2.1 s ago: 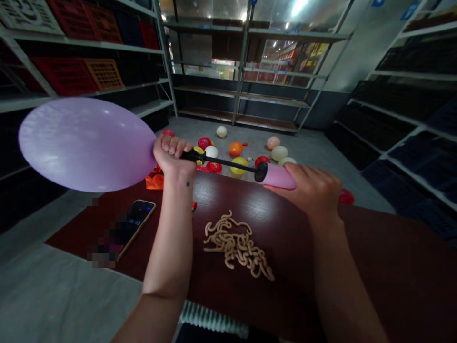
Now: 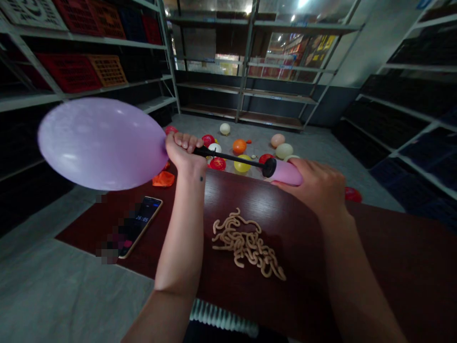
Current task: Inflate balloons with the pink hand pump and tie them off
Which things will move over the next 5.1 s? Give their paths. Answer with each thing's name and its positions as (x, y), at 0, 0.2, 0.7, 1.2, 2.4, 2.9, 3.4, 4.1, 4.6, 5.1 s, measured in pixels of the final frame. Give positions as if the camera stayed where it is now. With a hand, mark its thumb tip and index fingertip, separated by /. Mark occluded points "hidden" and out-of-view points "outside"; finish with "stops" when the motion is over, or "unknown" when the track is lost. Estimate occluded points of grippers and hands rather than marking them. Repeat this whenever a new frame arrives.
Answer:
purple balloon: (103, 144) (89, 127) (147, 129) (120, 127) (156, 138) (143, 130) (111, 141) (165, 158) (162, 164) (100, 159)
pink hand pump: (282, 171) (297, 170) (284, 174) (289, 172) (291, 173) (278, 172) (281, 175) (291, 175) (278, 176) (291, 170)
left hand: (176, 129)/(179, 146) (183, 124)/(188, 148) (223, 134)/(230, 161) (204, 120)/(209, 151) (221, 133)/(225, 157) (220, 133)/(220, 153) (186, 135)/(183, 148) (217, 134)/(222, 156) (224, 135)/(229, 156) (177, 125)/(186, 146)
right hand: (276, 178)/(289, 163) (289, 175)/(301, 162) (281, 178)/(291, 170) (278, 181)/(292, 166) (285, 179)/(302, 166) (269, 183)/(285, 170) (274, 183)/(288, 169) (279, 183)/(294, 170) (269, 186)/(284, 171) (287, 176)/(297, 164)

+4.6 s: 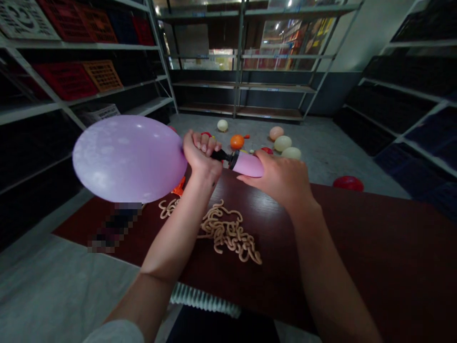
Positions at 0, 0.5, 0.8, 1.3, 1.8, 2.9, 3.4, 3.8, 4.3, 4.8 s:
purple balloon: (130, 159) (72, 157) (87, 149) (82, 145) (103, 137) (57, 157) (115, 161) (77, 110) (59, 150) (82, 186)
pink hand pump: (248, 165) (256, 158) (255, 158) (258, 159) (245, 160) (260, 158) (253, 166) (236, 164) (242, 170) (274, 157)
left hand: (194, 128)/(196, 148) (148, 122)/(157, 142) (142, 119)/(151, 142) (168, 118)/(183, 149) (175, 114)/(183, 145) (134, 116)/(144, 141) (172, 118)/(183, 153) (166, 111)/(173, 139) (134, 118)/(140, 138) (150, 119)/(166, 145)
right hand: (242, 175)/(257, 161) (258, 165)/(269, 153) (261, 162)/(269, 151) (258, 166)/(268, 152) (252, 165)/(256, 157) (265, 166)/(275, 153) (252, 171)/(260, 155) (236, 173)/(245, 161) (244, 182)/(254, 172) (270, 163)/(281, 151)

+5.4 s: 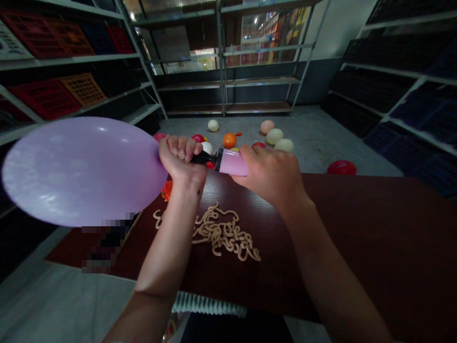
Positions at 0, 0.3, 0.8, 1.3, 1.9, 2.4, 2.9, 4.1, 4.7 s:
purple balloon: (84, 171) (48, 161) (41, 178) (59, 176) (59, 144) (13, 161) (33, 184) (49, 173) (41, 188)
pink hand pump: (234, 163) (237, 162) (238, 162) (242, 162) (229, 166) (232, 163) (241, 158) stops
left hand: (170, 130)/(173, 157) (153, 131)/(155, 153) (123, 133)/(126, 152) (154, 131)/(162, 157) (157, 127)/(161, 153) (115, 134)/(121, 153) (125, 131)/(145, 155) (128, 126)/(134, 154) (108, 124)/(132, 153)
right hand: (238, 167)/(243, 158) (234, 169)/(245, 156) (242, 170)/(252, 154) (242, 168)/(251, 155) (226, 174)/(235, 159) (237, 172)/(245, 159) (248, 164)/(258, 152) (240, 168)/(250, 153) (247, 164)/(257, 148)

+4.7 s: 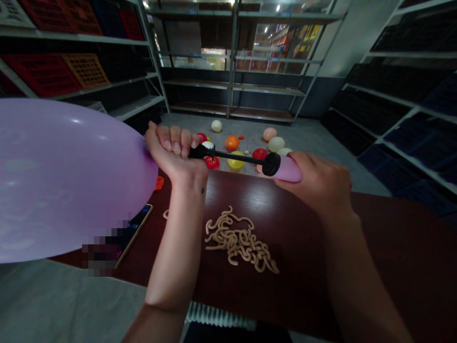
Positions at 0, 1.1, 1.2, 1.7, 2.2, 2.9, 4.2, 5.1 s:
purple balloon: (68, 178) (75, 140) (66, 148) (67, 155) (130, 185) (69, 159) (132, 166) (65, 156)
pink hand pump: (284, 169) (270, 174) (267, 173) (279, 165) (326, 175) (272, 173) (309, 177) (277, 169)
left hand: (145, 113)/(167, 148) (172, 124)/(174, 148) (160, 122)/(163, 148) (137, 121)/(145, 147) (205, 126)/(207, 161) (160, 118)/(167, 148) (208, 131)/(214, 157) (166, 129)/(173, 148)
right hand: (276, 173)/(287, 158) (256, 181)/(267, 167) (257, 181)/(268, 166) (274, 171)/(277, 157) (285, 169)/(279, 159) (262, 177)/(265, 167) (276, 177)/(274, 164) (275, 178)/(276, 164)

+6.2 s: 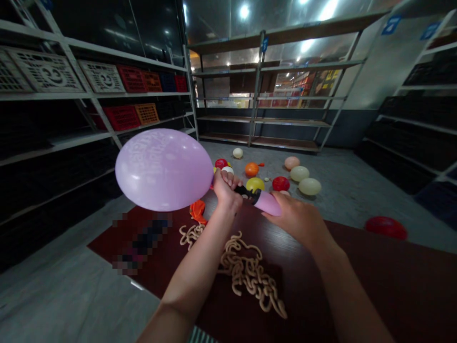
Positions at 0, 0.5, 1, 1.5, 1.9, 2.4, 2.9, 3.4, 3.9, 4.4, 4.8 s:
purple balloon: (164, 170) (127, 171) (144, 174) (128, 218) (155, 200) (182, 187) (240, 179) (269, 182) (265, 190) (283, 191) (282, 194)
pink hand pump: (268, 203) (262, 204) (280, 221) (277, 296) (285, 329) (329, 309) outside stops
left hand: (222, 167)/(224, 181) (190, 162)/(193, 174) (206, 162)/(214, 180) (216, 197)/(225, 229) (214, 220)/(211, 244) (211, 229)/(201, 248) (245, 231)/(240, 240) (246, 231)/(241, 234) (247, 234)/(244, 236) (246, 239)/(247, 236) (251, 246)/(251, 243)
right hand: (268, 208)/(268, 201) (270, 210)/(275, 198) (287, 225)/(291, 208) (274, 269)/(269, 232) (281, 306)/(271, 270) (321, 309)/(321, 276) (262, 280)/(240, 253) (254, 235)/(250, 224) (252, 228)/(246, 227) (261, 225)/(256, 223) (261, 228)/(256, 225)

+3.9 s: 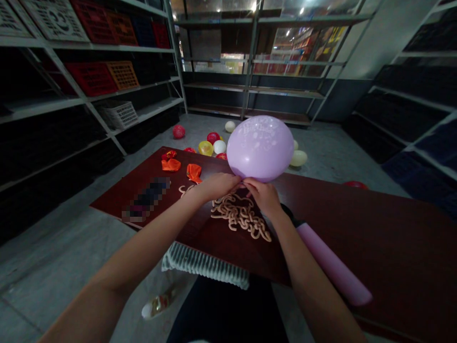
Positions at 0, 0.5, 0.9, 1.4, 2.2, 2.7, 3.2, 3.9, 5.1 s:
purple balloon: (260, 149) (276, 148) (275, 151) (274, 152) (275, 153) (271, 154) (263, 153) (260, 156) (276, 159)
tan curved balloon tie: hidden hidden hidden (239, 188) (243, 175) (264, 178) (264, 181) (264, 184) hidden
left hand: (242, 188)/(239, 189) (241, 191)/(242, 190) (245, 198)/(244, 197) (238, 186)/(235, 181) (244, 172)/(243, 169) (257, 176)/(266, 172) (259, 183)/(264, 175) (249, 183)/(258, 178) (253, 175)/(251, 175)
right hand: (246, 183)/(241, 184) (255, 179)/(250, 179) (255, 181)/(250, 181) (254, 183)/(249, 182) (254, 182)/(250, 182) (255, 180)/(251, 177) (254, 183)/(253, 180) (260, 179)/(246, 185) (244, 192)/(243, 184)

